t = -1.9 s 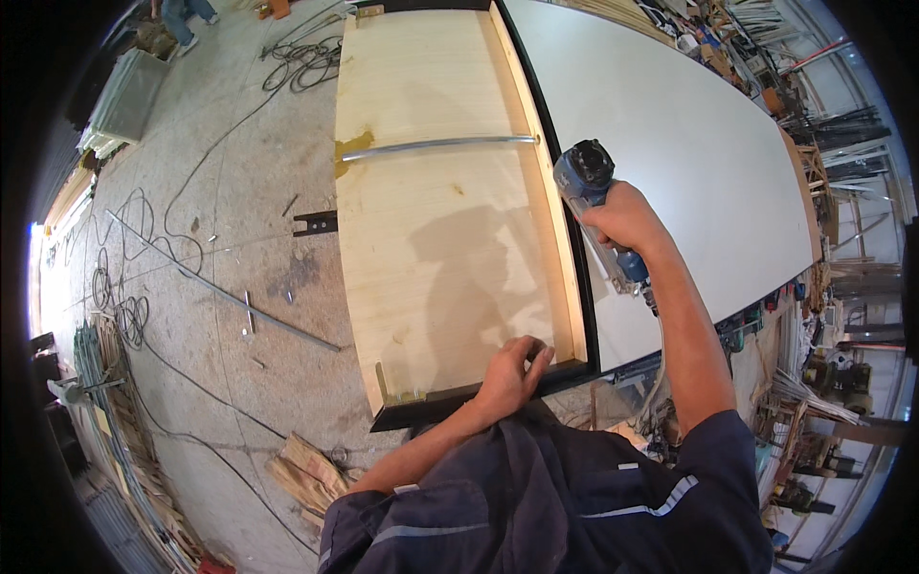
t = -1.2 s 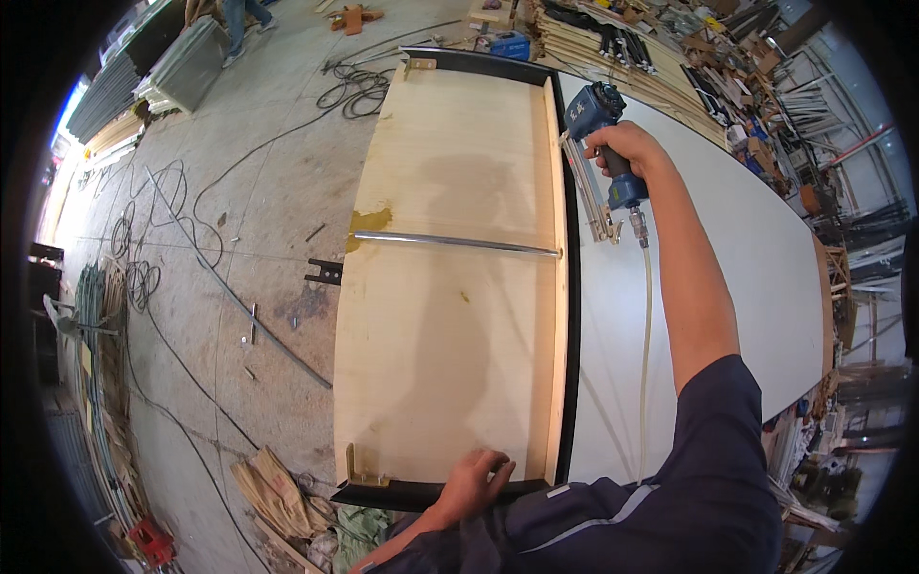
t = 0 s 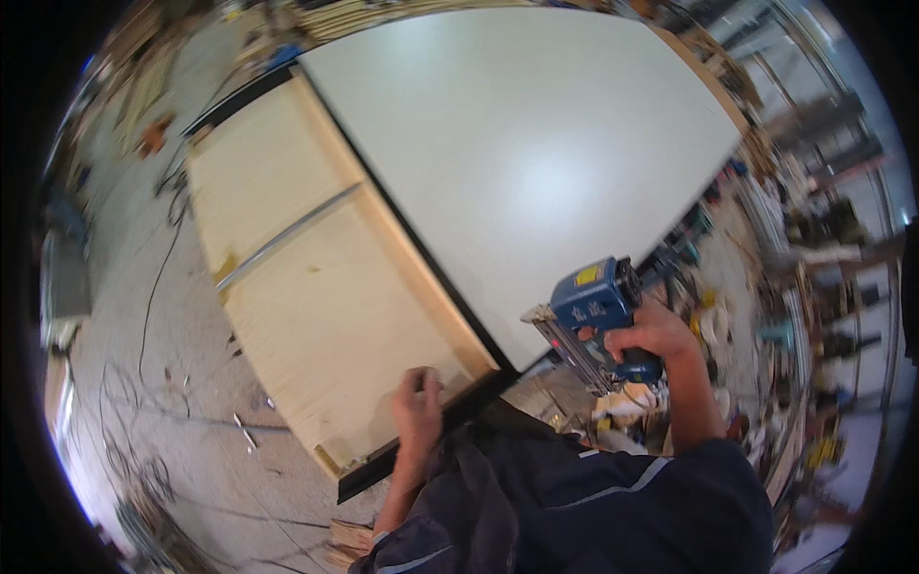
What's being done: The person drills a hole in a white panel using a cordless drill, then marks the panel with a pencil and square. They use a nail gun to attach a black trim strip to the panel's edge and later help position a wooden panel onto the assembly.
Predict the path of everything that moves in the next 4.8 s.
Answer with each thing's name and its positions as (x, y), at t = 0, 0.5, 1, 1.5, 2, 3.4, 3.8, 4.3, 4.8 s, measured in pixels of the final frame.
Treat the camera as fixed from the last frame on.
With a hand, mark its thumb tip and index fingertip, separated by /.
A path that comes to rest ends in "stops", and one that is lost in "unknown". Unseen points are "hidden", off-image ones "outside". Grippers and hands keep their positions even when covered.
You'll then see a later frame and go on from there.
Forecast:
blue pneumatic nail gun: (593, 321) (709, 381) (713, 310) (672, 262) (698, 275) hidden hidden hidden hidden
black caulking gun: hidden (642, 302) (642, 280) (674, 330) (697, 383) (635, 430) (588, 436) (571, 331) (472, 179)
left hand: (433, 375)/(432, 375) (520, 377)/(516, 371) (597, 320)/(594, 288) (621, 388)/(609, 351) (625, 408)/(650, 369) (574, 439)/(578, 433) (537, 434)/(536, 425) (617, 360)/(630, 343) (437, 454)/(427, 449)
right hand: (607, 337)/(592, 326) (700, 382)/(695, 377) (703, 329)/(711, 311) (670, 279)/(673, 258) (725, 345)/(708, 330) (758, 438)/(721, 389) (714, 432)/(667, 403) (735, 398)/(702, 364) (657, 298)/(609, 257)

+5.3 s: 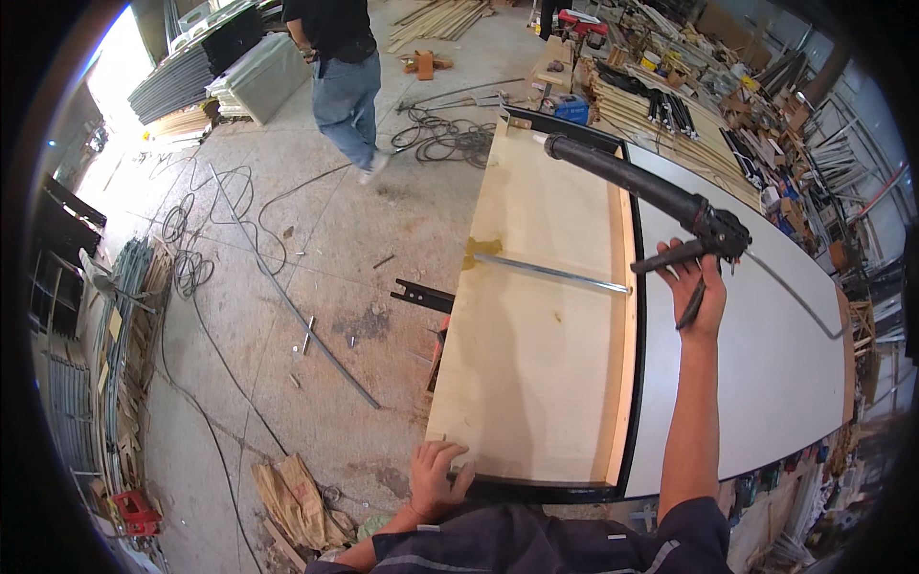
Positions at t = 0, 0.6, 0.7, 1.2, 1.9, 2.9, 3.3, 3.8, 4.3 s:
black caulking gun: (656, 191) (616, 131) (615, 130) (647, 143) (673, 157) (714, 271) (685, 374) (588, 477) (652, 536)
left hand: (471, 468)/(463, 451) (477, 471)/(468, 454) (478, 472)/(468, 454) (476, 472)/(466, 451) (474, 471)/(465, 449) (464, 466)/(461, 449) (479, 459)/(479, 443) (590, 441)/(595, 432) (697, 528)/(691, 505)
right hand: (714, 257)/(692, 238) (662, 161)/(640, 158) (658, 158)/(637, 156) (687, 173)/(670, 174) (703, 186)/(688, 185) (767, 348)/(749, 322) (726, 493)/(716, 461) (635, 566)/(614, 542) outside

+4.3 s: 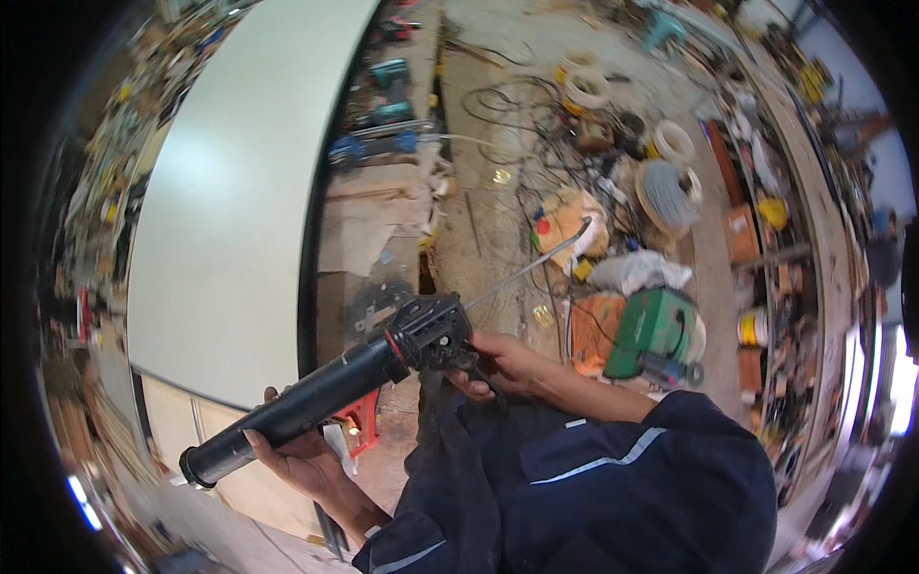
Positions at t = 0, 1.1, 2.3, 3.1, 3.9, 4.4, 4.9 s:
black caulking gun: (337, 385) (689, 359) (668, 432) (656, 384) hidden hidden hidden
left hand: (246, 435)/(256, 400) (488, 360)/(479, 356) (476, 354)/(464, 356) (500, 405)/(485, 409) (484, 390)/(475, 383) (361, 452)/(356, 444) (368, 445)/(367, 439)
right hand: (473, 322)/(444, 362) (667, 422)/(667, 417) (638, 465)/(640, 461) (615, 443)/(607, 446) (678, 334)/(679, 325) (506, 290)/(507, 290) (413, 241)/(413, 242)

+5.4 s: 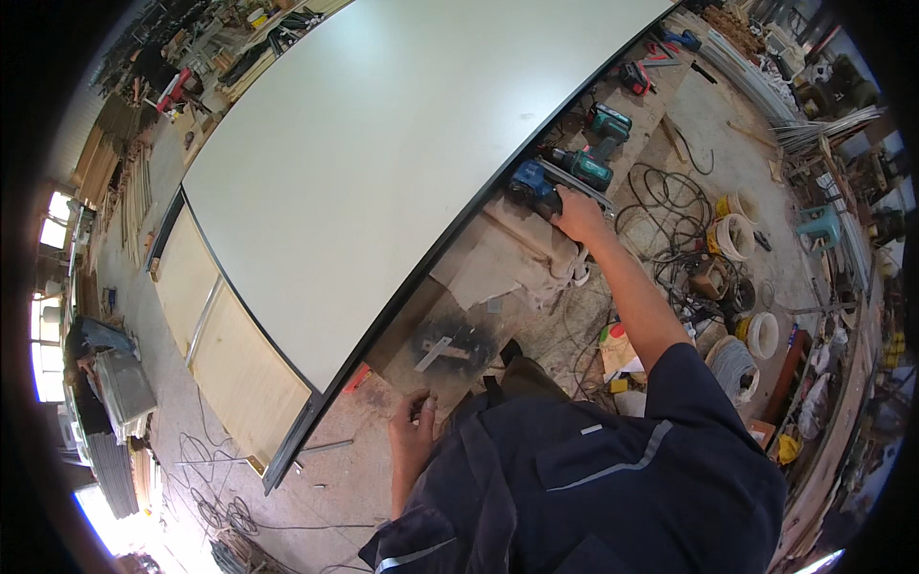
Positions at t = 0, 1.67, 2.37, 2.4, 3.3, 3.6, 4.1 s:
blue pneumatic nail gun: (551, 192) (685, 495) (654, 495) (655, 496) (666, 453) stops
left hand: (429, 402)/(424, 393) (601, 381)/(595, 376) (572, 397)/(561, 393) (570, 398)/(559, 394) (547, 398)/(540, 396) (525, 407)/(515, 407) (545, 419)/(532, 417)
right hand: (554, 218)/(559, 185) (670, 514)/(680, 506) (637, 504)/(651, 500) (638, 503)/(654, 498) (659, 463)/(661, 459) stops

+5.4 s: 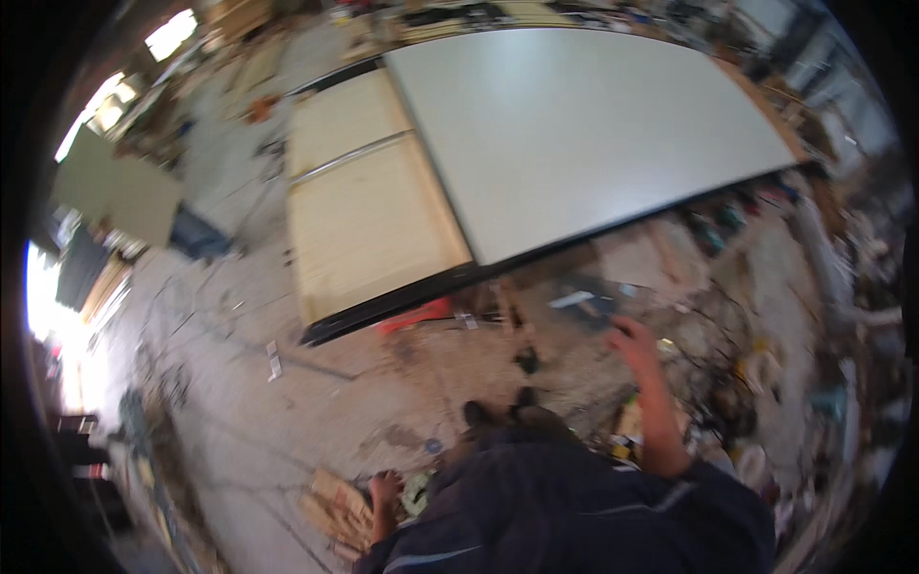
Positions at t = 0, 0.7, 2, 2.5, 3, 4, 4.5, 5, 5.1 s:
left hand: (394, 469)/(399, 474) (404, 433)/(403, 439) (439, 415)/(432, 422) (469, 383)/(467, 385) (455, 397)/(452, 397) (384, 367)/(385, 367) (336, 376)/(343, 380) (261, 420)/(274, 418) (239, 419)/(253, 416)
right hand: (612, 335)/(611, 321) (604, 322)/(605, 322) (642, 329)/(630, 323) (719, 318)/(703, 303) (659, 286)/(645, 276) (597, 271)/(594, 267) (593, 241)/(593, 237) (528, 204)/(525, 195) (521, 214)/(518, 206)

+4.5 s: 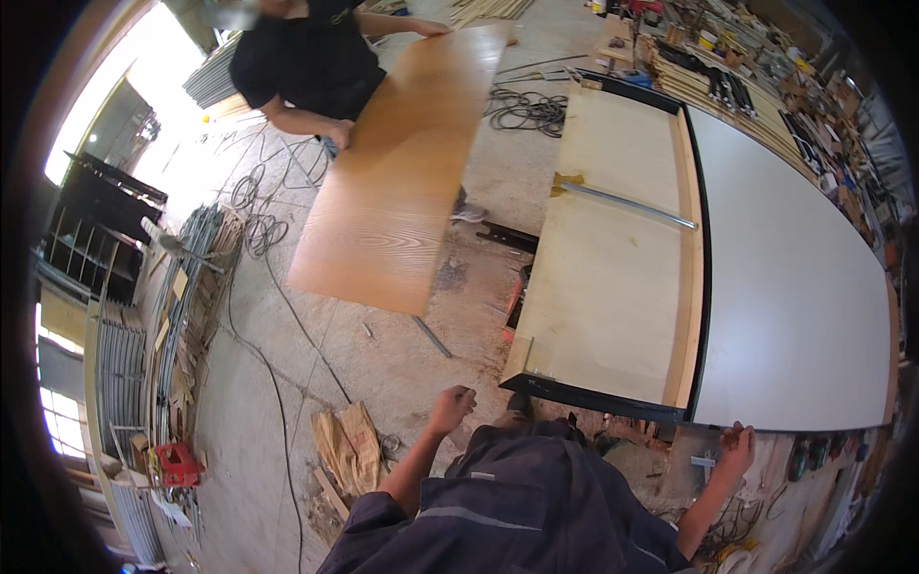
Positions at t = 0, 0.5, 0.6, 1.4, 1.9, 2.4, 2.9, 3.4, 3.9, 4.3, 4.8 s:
brown wood-grain panel: (402, 165) (402, 165) (402, 165) (428, 198) (438, 214) (451, 214) (456, 196) (458, 210) (471, 212) stops
left hand: (473, 393)/(474, 397) (364, 386)/(377, 387) (339, 370)/(353, 371) (347, 247)/(372, 258) (347, 248)/(370, 260) (351, 250)/(372, 264) (346, 248)/(371, 261) (358, 252)/(359, 243) (426, 333)/(436, 305) (432, 326)/(438, 299) (373, 248)/(388, 254)
right hand: (748, 431)/(747, 424) (744, 388)/(745, 377) (735, 394)/(736, 383) (589, 459)/(585, 454) (563, 429)/(562, 421) (565, 435)/(566, 429) (562, 431)/(563, 425) (559, 438)/(562, 431) (555, 440)/(558, 432) (554, 439)/(555, 432) (498, 421)/(502, 407)

